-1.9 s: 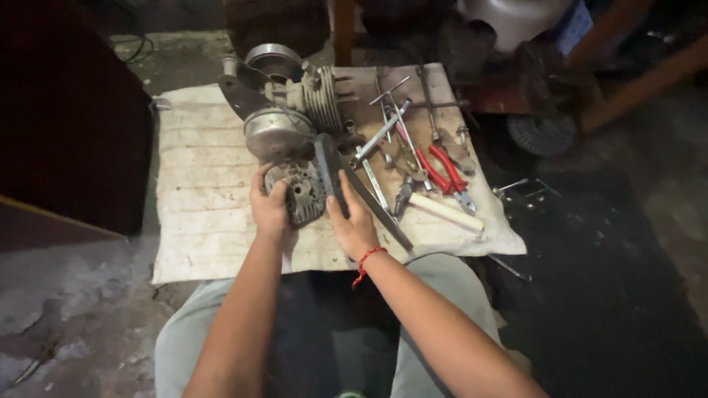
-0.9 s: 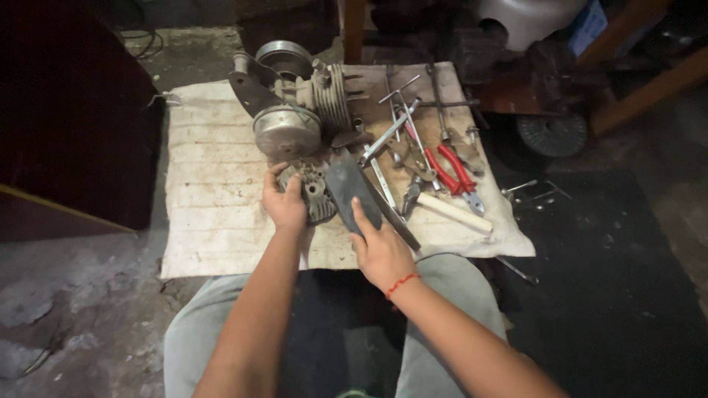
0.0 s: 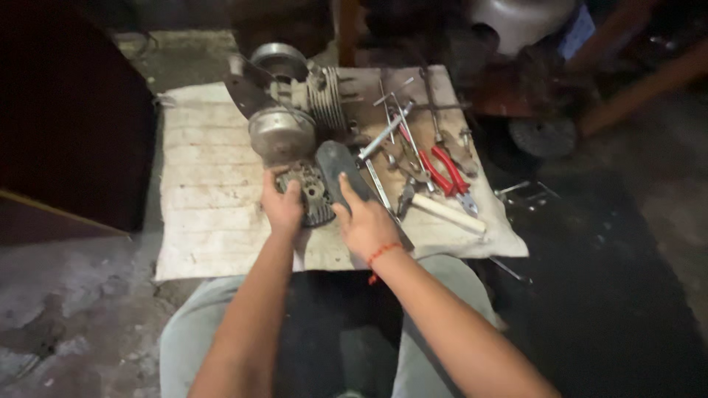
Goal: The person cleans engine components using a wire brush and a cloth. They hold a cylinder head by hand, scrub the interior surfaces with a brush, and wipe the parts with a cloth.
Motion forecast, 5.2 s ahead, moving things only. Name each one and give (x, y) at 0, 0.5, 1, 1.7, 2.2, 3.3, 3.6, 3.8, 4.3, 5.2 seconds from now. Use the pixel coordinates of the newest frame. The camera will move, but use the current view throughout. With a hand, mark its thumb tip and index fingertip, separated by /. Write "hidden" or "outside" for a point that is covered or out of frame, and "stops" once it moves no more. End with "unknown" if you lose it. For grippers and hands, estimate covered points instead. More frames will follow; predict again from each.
dark paddle-shaped wire brush: (344, 180) (350, 193) (352, 197) (359, 193) (345, 167) (344, 179) (353, 203) (365, 205) (338, 159) (340, 153)
left hand: (293, 183)/(286, 169) (292, 182)/(287, 171) (295, 183)/(292, 169) (299, 183)/(294, 170) (301, 184)/(296, 171) (297, 178)/(297, 167) (288, 177)/(277, 160) (296, 183)/(292, 164) (307, 187)/(303, 168) (306, 182)/(296, 165)
right hand: (336, 209)/(343, 175) (342, 224)/(350, 185) (343, 233)/(352, 192) (362, 209)/(367, 181) (337, 191)/(342, 161) (344, 203)/(343, 178) (355, 235)/(351, 203) (384, 236)/(378, 209) (335, 192)/(339, 159) (340, 185)/(340, 151)

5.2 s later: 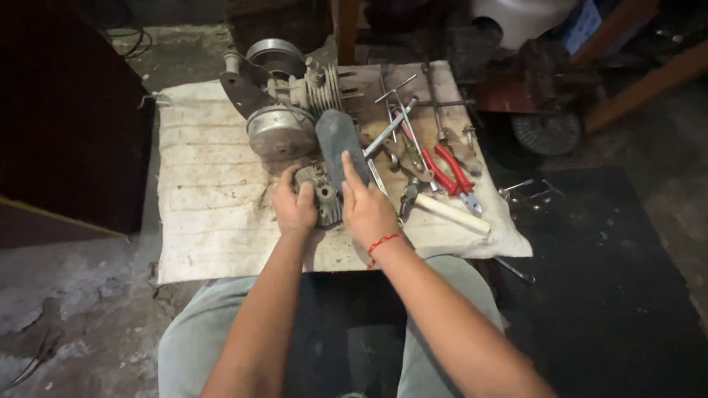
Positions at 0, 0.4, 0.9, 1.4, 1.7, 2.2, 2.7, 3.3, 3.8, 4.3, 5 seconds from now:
dark paddle-shaped wire brush: (343, 154) (375, 228) (346, 157) (346, 162) (349, 163) (348, 171) (348, 166) (355, 171) (380, 101) stops
left hand: (309, 184)/(298, 166) (303, 180)/(294, 166) (309, 182)/(300, 165) (339, 215)/(301, 161) (344, 221)/(298, 164) (344, 227)/(300, 174) (343, 226)/(297, 173) (345, 221)/(303, 172) (345, 221)/(302, 179) (346, 218)/(307, 174) (348, 215)/(307, 170)
right hand: (343, 187)/(343, 152) (381, 248)/(375, 217) (354, 185)/(356, 152) (352, 189)/(357, 154) (356, 185)/(359, 154) (354, 197)/(358, 168) (357, 193)/(360, 165) (351, 202)/(358, 168) (400, 212)/(389, 192) (457, 236)/(453, 237) (558, 244)/(560, 233)

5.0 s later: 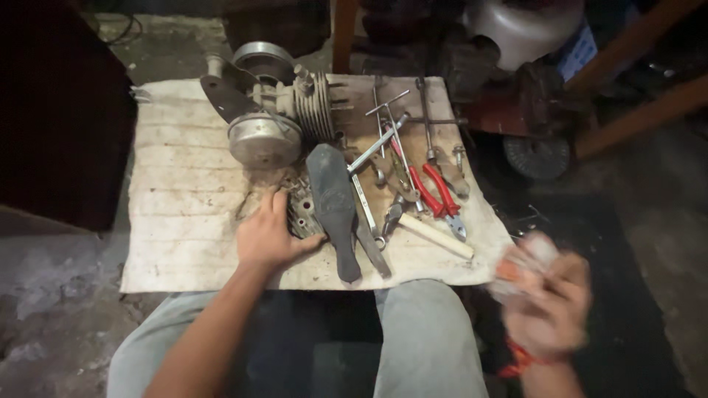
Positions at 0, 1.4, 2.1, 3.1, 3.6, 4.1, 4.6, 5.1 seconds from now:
finned metal cylinder head: (302, 208) (301, 212) (302, 212) (293, 220) (288, 224) (291, 222) (295, 220) (305, 220)
orange and white checked cloth: (524, 272) (510, 93) (348, 205) (323, 194) (320, 193) (308, 225) (330, 203) (347, 210)
left hand: (322, 239)/(281, 188) (317, 247)/(275, 196) (315, 246)/(274, 195) (302, 235)/(271, 184) (304, 241)/(278, 192) (306, 242)/(276, 192) (308, 247)/(280, 192) (318, 250)/(279, 192)
right hand: (539, 290)/(542, 279) (472, 39)/(471, 44) (326, 192)/(321, 157) (314, 250)/(312, 236) (305, 230)/(290, 196) (306, 235)/(288, 174) (351, 193)/(347, 189) (383, 194)/(368, 183)

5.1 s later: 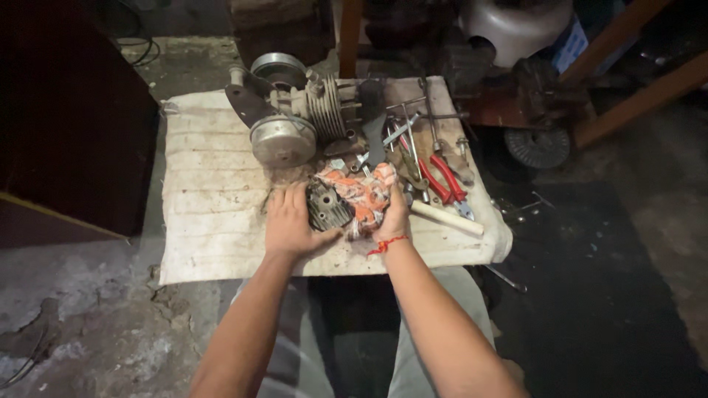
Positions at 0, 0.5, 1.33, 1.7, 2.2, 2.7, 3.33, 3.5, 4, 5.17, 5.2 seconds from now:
finned metal cylinder head: (325, 205) (323, 206) (317, 207) (319, 205) (318, 215) (319, 202) (310, 204) (320, 204) hidden hidden hidden
orange and white checked cloth: (363, 197) (353, 202) (340, 199) (346, 165) (333, 185) (362, 224) (344, 189) (360, 192) (307, 195) (307, 168) (310, 168)
left hand: (338, 232)/(301, 181) (336, 233)/(301, 182) (336, 231)/(301, 181) (337, 231)/(298, 180) (335, 231)/(304, 183) (338, 237)/(301, 179) (339, 234)/(293, 181) (337, 234)/(292, 180) (319, 221)/(306, 189) (314, 224)/(300, 189) (313, 227)/(300, 191)
right hand: (395, 180)/(380, 171) (368, 197)/(371, 180) (331, 200)/(346, 183) (342, 136)/(352, 128) (339, 205)/(329, 171) (379, 188)/(370, 182) (356, 233)/(329, 206) (370, 192)/(353, 172) (313, 223)/(311, 193) (315, 217)/(309, 202) (317, 216)/(311, 205)

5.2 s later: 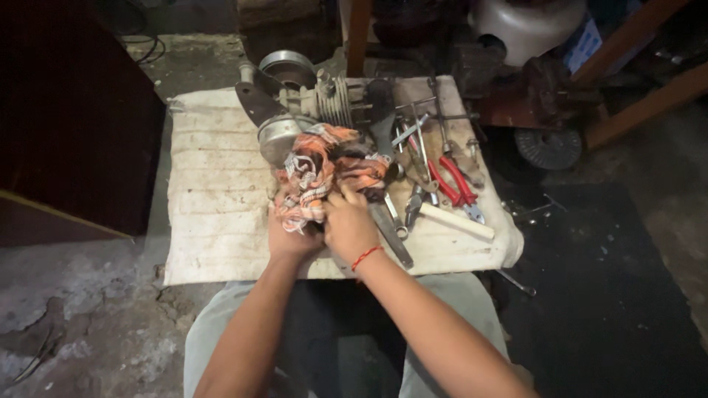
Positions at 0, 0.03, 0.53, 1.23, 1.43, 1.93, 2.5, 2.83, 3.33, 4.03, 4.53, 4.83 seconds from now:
finned metal cylinder head: hidden hidden (325, 211) (320, 212) (328, 214) (337, 205) (366, 206) (337, 179) (338, 196) (336, 202) (340, 203) (322, 228)
orange and white checked cloth: (321, 171) (323, 171) (362, 156) (362, 195) (353, 160) (370, 221) (374, 215) (378, 215) (379, 214) (376, 214) (375, 210) (324, 175)
left hand: (325, 228)/(313, 192) (323, 230)/(312, 193) (347, 241)/(289, 175) (347, 239)/(295, 175) (347, 241)/(296, 175) (344, 235)/(308, 177) (353, 234)/(320, 172) (313, 154)/(310, 173) (300, 162)/(294, 174) (304, 186)/(303, 183) (344, 235)/(290, 170) (339, 239)/(313, 182)
right hand: (327, 220)/(322, 206) (329, 220)/(323, 208) (404, 138)/(395, 143) (377, 165)/(368, 158) (343, 206)/(346, 192) (365, 224)/(359, 231) (381, 213)/(375, 199) (388, 215)/(380, 203) (388, 214)/(380, 202) (385, 214)/(379, 201) (376, 210)/(372, 194) (320, 214)/(321, 201)

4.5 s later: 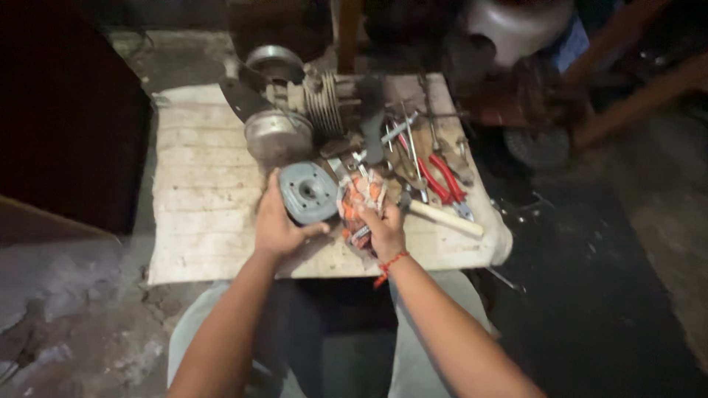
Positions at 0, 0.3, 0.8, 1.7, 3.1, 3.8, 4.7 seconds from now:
finned metal cylinder head: (308, 192) (293, 220) (296, 191) (297, 191) (219, 165) stops
orange and white checked cloth: (360, 205) (308, 171) (345, 170) (333, 196) (336, 196) (338, 202) (337, 206)
small engine with pulley: (283, 106) (283, 106) (283, 106) (283, 106) (288, 104) (258, 122) (292, 121)
left hand: (329, 230)/(273, 166) (325, 235)/(296, 178) (325, 235)/(285, 168) (316, 210)/(283, 168) (250, 61)/(241, 82) (242, 78)/(225, 73) (292, 92)/(277, 80)
right hand: (361, 205)/(357, 189) (304, 210)/(305, 197) (333, 186)/(339, 166) (347, 213)/(348, 193) (350, 216)/(345, 195) (353, 213)/(348, 195) (352, 216)/(342, 198)

